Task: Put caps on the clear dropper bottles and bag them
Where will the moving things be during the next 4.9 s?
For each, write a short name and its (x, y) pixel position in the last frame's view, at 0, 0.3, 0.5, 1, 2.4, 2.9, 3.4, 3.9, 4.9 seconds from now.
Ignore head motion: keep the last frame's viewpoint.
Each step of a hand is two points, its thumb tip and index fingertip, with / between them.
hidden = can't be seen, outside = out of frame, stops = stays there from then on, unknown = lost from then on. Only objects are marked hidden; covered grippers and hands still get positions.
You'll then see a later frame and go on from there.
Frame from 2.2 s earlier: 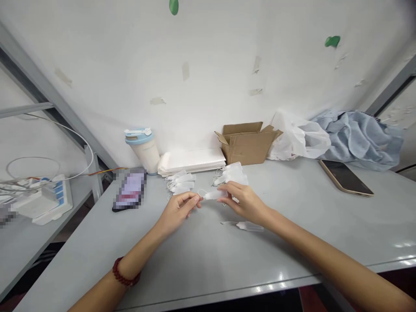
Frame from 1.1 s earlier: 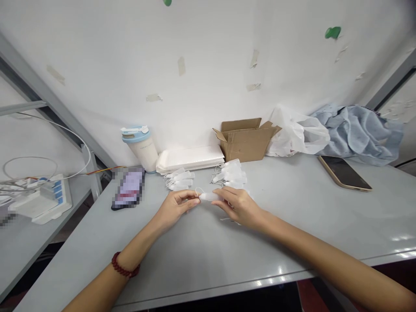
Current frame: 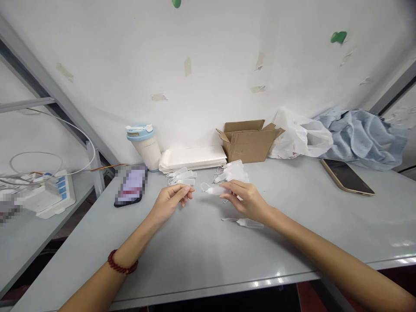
clear dropper bottle with white tip: (217, 191) (214, 195) (213, 195) (186, 176) (187, 177) (187, 177) (187, 177) (187, 177) hidden
clear dropper bottle with white tip: (250, 224) (250, 224) (250, 224) (250, 224) (222, 200) (219, 205) (218, 206) (220, 211) (215, 196)
left hand: (190, 187)/(195, 192) (201, 195)/(201, 204) (199, 195)/(199, 203) (170, 173)/(172, 172) (206, 198)/(208, 211) (210, 207)/(210, 217) (210, 207)/(211, 218) (214, 213)/(215, 224) (200, 195)/(203, 201)
right hand: (223, 195)/(218, 190) (221, 198)/(217, 193) (219, 199)/(218, 194) (239, 227)/(241, 215) (221, 198)/(215, 200) (217, 206)/(211, 204) (217, 208)/(211, 207) (216, 212)/(212, 209) (216, 198)/(218, 200)

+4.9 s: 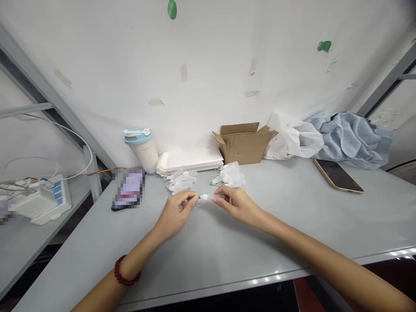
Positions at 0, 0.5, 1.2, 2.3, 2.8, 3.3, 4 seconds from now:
clear dropper bottle with white tip: (212, 198) (211, 196) (184, 178) hidden hidden hidden hidden
clear dropper bottle with white tip: hidden hidden hidden (247, 210) (226, 213) (221, 205) (219, 203)
left hand: (197, 197)/(201, 203) (197, 197)/(199, 202) (174, 182)/(177, 183) (201, 201)/(205, 199) (204, 207)/(210, 205) (204, 205)/(208, 207) (204, 203)/(206, 212)
right hand: (213, 199)/(215, 201) (215, 194)/(215, 199) (221, 195)/(215, 187) (239, 205)/(238, 201) (228, 215)/(230, 216) (218, 207)/(221, 208) (216, 205)/(215, 204)

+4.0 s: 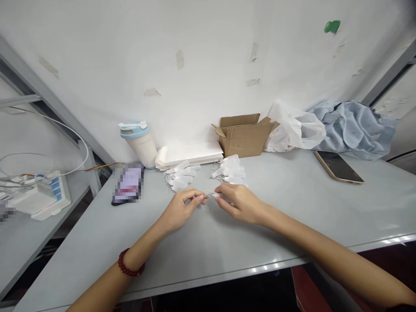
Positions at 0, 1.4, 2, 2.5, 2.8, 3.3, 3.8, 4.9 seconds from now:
clear dropper bottle with white tip: (219, 196) (216, 204) (216, 198) (213, 193) (212, 197) (212, 194) (213, 196) (183, 178)
left hand: (204, 196)/(207, 205) (207, 202)/(206, 215) (205, 197)/(207, 203) (201, 194)/(200, 201) (203, 198)/(201, 205) (201, 193)/(203, 202) (202, 196)/(201, 205) (170, 178)/(171, 177)
right hand: (216, 198)/(215, 197) (213, 207)/(216, 212) (214, 201)/(214, 202) (213, 198)/(212, 196) (213, 199)/(213, 201) (213, 196)/(213, 199) (213, 198)/(213, 202) (231, 191)/(235, 189)

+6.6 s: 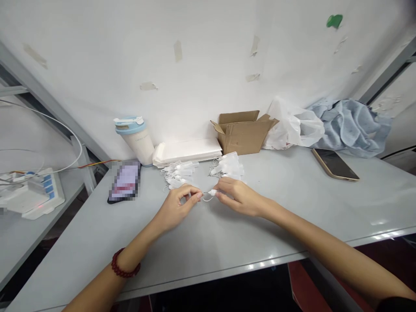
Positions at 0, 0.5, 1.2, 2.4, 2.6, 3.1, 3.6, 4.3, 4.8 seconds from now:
clear dropper bottle with white tip: (216, 193) (216, 194) (214, 200) (212, 200) (212, 195) (208, 189) (180, 175) hidden hidden
clear dropper bottle with white tip: hidden hidden hidden hidden hidden hidden (233, 181) (227, 185) (217, 190)
left hand: (201, 193)/(203, 200) (202, 195)/(204, 200) (204, 200)/(205, 209) (203, 199)/(204, 206) (200, 193)/(202, 201) (194, 189)/(193, 195) (167, 174)/(167, 175) (181, 181)/(182, 177) (199, 193)/(201, 185)
right hand: (216, 193)/(217, 199) (215, 195)/(219, 202) (214, 202)/(213, 206) (211, 202)/(209, 206) (211, 198)/(208, 202) (212, 197)/(209, 191) (232, 183)/(230, 179) (226, 187)/(223, 184) (219, 188)/(209, 186)

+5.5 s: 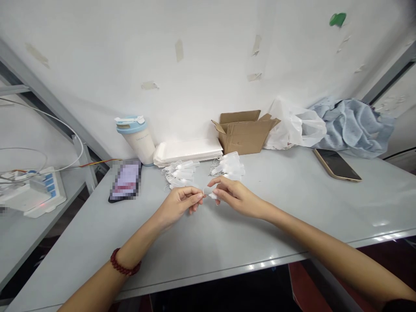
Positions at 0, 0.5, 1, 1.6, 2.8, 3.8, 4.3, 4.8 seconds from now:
clear dropper bottle with white tip: (216, 196) (216, 198) (215, 202) (214, 201) (214, 204) (186, 200) (186, 214) (186, 214)
clear dropper bottle with white tip: hidden hidden hidden hidden hidden (231, 177) (230, 179) (217, 186)
left hand: (204, 195)/(202, 204) (204, 194)/(203, 205) (208, 199)/(207, 207) (207, 198)/(206, 209) (204, 202)/(204, 208) (170, 195)/(170, 202) (172, 190)/(171, 196) (192, 195)/(197, 194)
right hand: (215, 190)/(208, 188) (214, 192)/(208, 190) (213, 195)/(207, 194) (211, 196)/(207, 193) (210, 198)/(207, 195) (233, 183)/(229, 178) (235, 183)/(234, 181) (220, 187)/(215, 186)

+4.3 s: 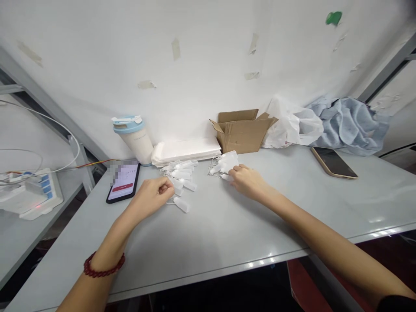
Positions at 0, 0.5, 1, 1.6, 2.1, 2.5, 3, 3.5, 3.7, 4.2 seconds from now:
clear dropper bottle with white tip: (229, 178) (215, 186) (214, 185) (213, 186) (213, 185) (213, 186) (212, 188) (211, 191) stops
left hand: (170, 190)/(169, 196) (191, 195)/(196, 193) (196, 195)/(198, 197) (197, 191)/(197, 196) (198, 190)/(197, 195) (198, 190)/(198, 195) (198, 191)/(198, 198) (198, 194)/(199, 200) (200, 195)/(200, 200) (202, 197)/(203, 201)
right hand: (233, 182)/(232, 180) (218, 186)/(214, 185) (217, 179)/(214, 186) (216, 179)/(217, 186) (217, 177)/(218, 186) (217, 177)/(218, 186) (215, 180)/(218, 188) (214, 183)/(215, 191) (211, 189)/(213, 195) (210, 195)/(214, 202)

